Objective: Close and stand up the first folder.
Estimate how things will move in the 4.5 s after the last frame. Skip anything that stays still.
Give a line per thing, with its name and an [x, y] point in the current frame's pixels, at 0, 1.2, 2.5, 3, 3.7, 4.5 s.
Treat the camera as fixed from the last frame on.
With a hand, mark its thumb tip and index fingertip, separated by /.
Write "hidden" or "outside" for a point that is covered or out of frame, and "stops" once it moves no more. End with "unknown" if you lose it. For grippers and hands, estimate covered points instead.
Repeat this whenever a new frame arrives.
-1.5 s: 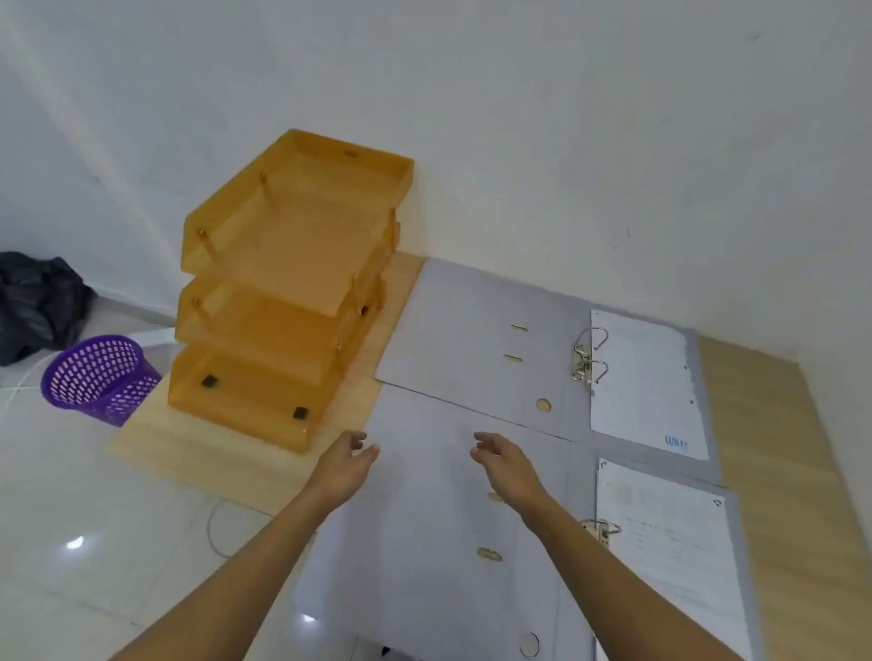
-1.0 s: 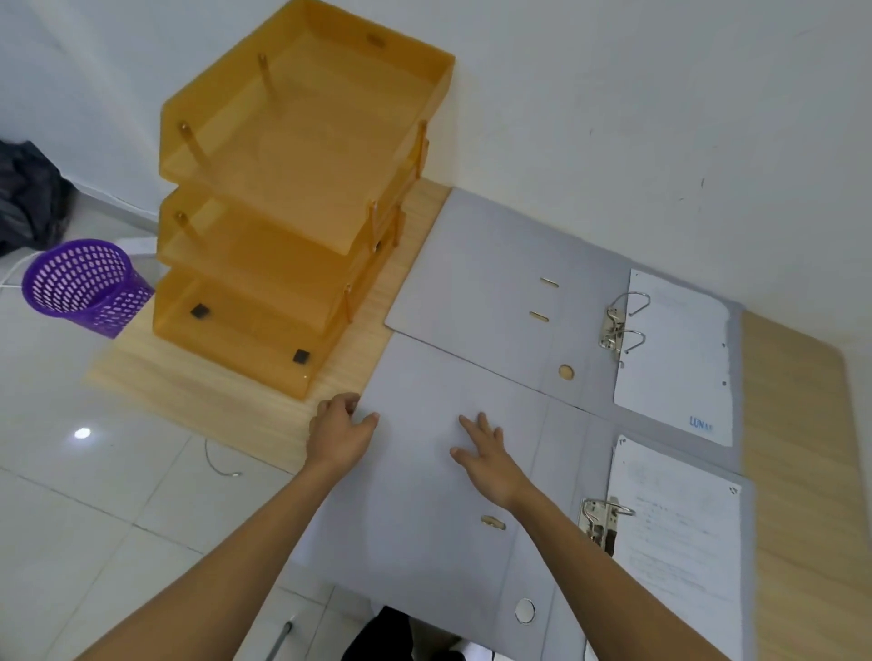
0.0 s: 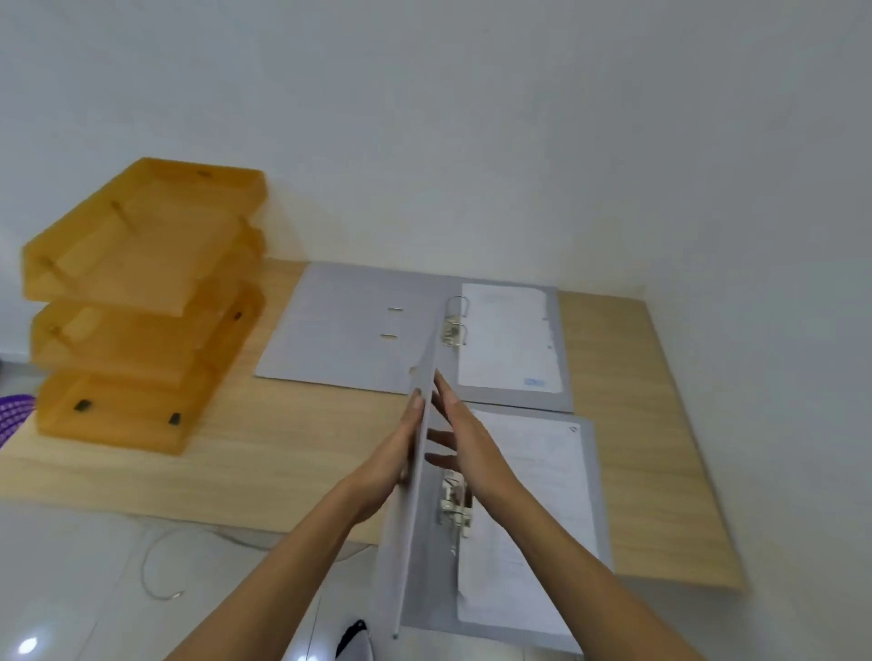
grey lever arch folder: [484, 518] [515, 511] [571, 479] [661, 350] [676, 336] [692, 301]
left hand: [429, 393]/[437, 384] [492, 522]/[436, 516] [594, 427]/[596, 430] [685, 400]/[673, 330] [689, 398]/[664, 329] [718, 350]/[684, 294]
right hand: [444, 387]/[431, 362] [540, 538]/[554, 478] [608, 405]/[612, 401] [687, 342]/[717, 305] [729, 363]/[726, 354] [752, 339]/[743, 330]

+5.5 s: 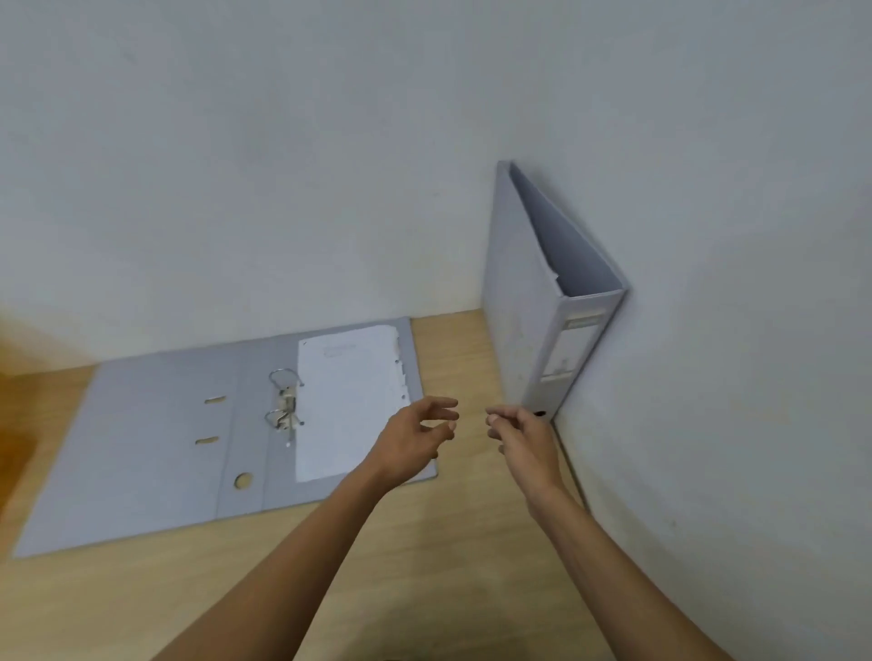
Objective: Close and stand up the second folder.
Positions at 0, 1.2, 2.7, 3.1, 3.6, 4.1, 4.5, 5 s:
grey lever arch folder: [238, 429] [238, 429] [236, 456] [286, 449] [355, 450] [379, 468] [380, 472] [367, 437]
left hand: [452, 420]/[457, 403] [52, 526]/[44, 504] [44, 432]/[87, 403] [200, 404]/[226, 375] [285, 474]/[252, 457] [337, 517]/[290, 488] [299, 463]/[320, 485] [328, 410]/[359, 406]
right hand: [491, 418]/[483, 413] [174, 474]/[183, 467] [68, 409]/[102, 387] [220, 358]/[253, 319] [402, 438]/[422, 375] [361, 480]/[379, 433] [363, 476]/[375, 450] [343, 403]/[370, 375]

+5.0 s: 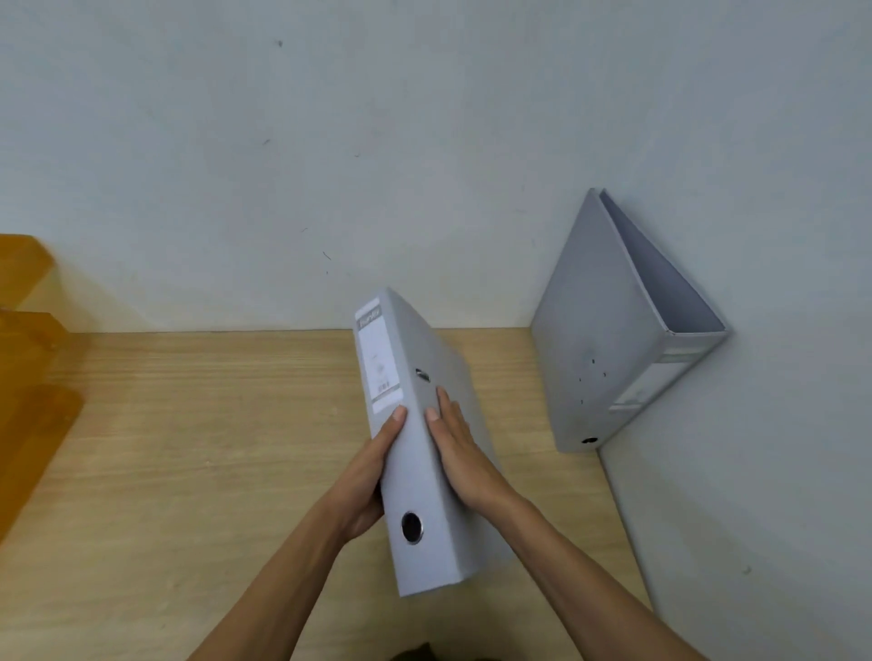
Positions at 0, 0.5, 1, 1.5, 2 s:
grey lever arch folder: [425, 443] [487, 384] [548, 370] [564, 337] [563, 333]
left hand: [411, 412]/[434, 412] [505, 473]/[486, 397] [557, 460]/[520, 363] [571, 419]/[536, 334] [567, 415]/[531, 336]
right hand: [427, 407]/[442, 382] [516, 419]/[516, 374] [589, 433]/[592, 399] [611, 388]/[618, 393] [606, 383]/[591, 402]

